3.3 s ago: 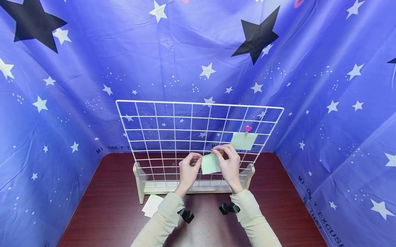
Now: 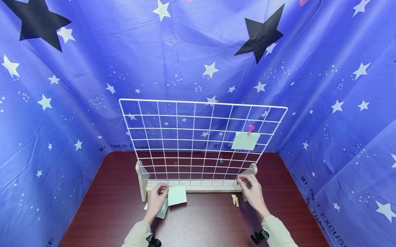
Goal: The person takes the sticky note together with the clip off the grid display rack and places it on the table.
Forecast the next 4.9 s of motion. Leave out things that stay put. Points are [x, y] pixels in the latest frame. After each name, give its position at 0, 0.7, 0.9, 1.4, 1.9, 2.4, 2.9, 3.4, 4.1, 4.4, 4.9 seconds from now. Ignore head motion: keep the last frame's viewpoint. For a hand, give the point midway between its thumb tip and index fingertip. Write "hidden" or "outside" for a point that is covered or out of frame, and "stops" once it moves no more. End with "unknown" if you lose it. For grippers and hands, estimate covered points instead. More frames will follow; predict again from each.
pale green sticky note: [177, 195] [168, 199] [167, 201] [167, 203] [164, 204] stops
wooden clip with orange decoration: [238, 181] [241, 188] [243, 191] [245, 202] [245, 207] stops
left hand: [170, 189] [163, 194] [162, 195] [161, 196] [159, 197] [157, 198] [156, 196] [154, 194] [167, 186] [173, 180] [186, 173]
right hand: [241, 180] [245, 187] [247, 190] [248, 199] [248, 204] [249, 205] [257, 202] [264, 187] [262, 163] [261, 154] [265, 142]

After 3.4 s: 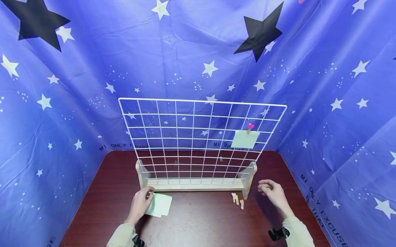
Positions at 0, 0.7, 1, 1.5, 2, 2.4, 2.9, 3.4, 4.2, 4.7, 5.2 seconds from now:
left hand: [155, 193] [167, 184] [173, 179] [186, 171] [193, 167] [202, 162] [218, 154] [235, 143] [241, 136] stops
right hand: [264, 185] [261, 161] [261, 153] [264, 140] [261, 132] [255, 127] [256, 130] [256, 131] [256, 131] stops

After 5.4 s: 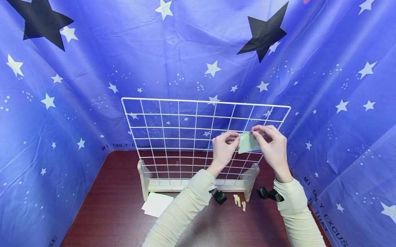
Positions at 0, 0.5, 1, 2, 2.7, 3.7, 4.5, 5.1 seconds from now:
pale green sticky note: [249, 142] [245, 147] [242, 157] [225, 171] [215, 183] [202, 195] [190, 199] [177, 202]
wooden clip with pink heart: [252, 132] [252, 132] [255, 132] [250, 142] [251, 152] [258, 167] [262, 181] [258, 189]
left hand: [243, 137] [238, 141] [235, 149] [219, 164] [210, 176] [197, 189] [185, 193] [171, 196]
right hand: [257, 130] [258, 129] [261, 129] [256, 140] [256, 151] [263, 167] [268, 179] [263, 187]

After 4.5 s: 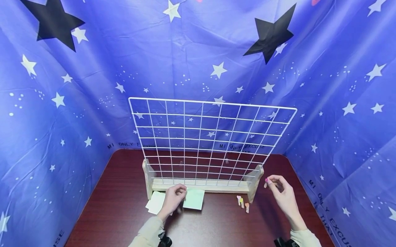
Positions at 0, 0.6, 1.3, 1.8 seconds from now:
pale green sticky note: [194, 199] [181, 201] [170, 201] [166, 203]
wooden clip with pink heart: [266, 183] [263, 191] [258, 199] [257, 208]
left hand: [189, 192] [175, 195] [164, 196] [160, 198]
right hand: [273, 181] [267, 189] [262, 198] [261, 206]

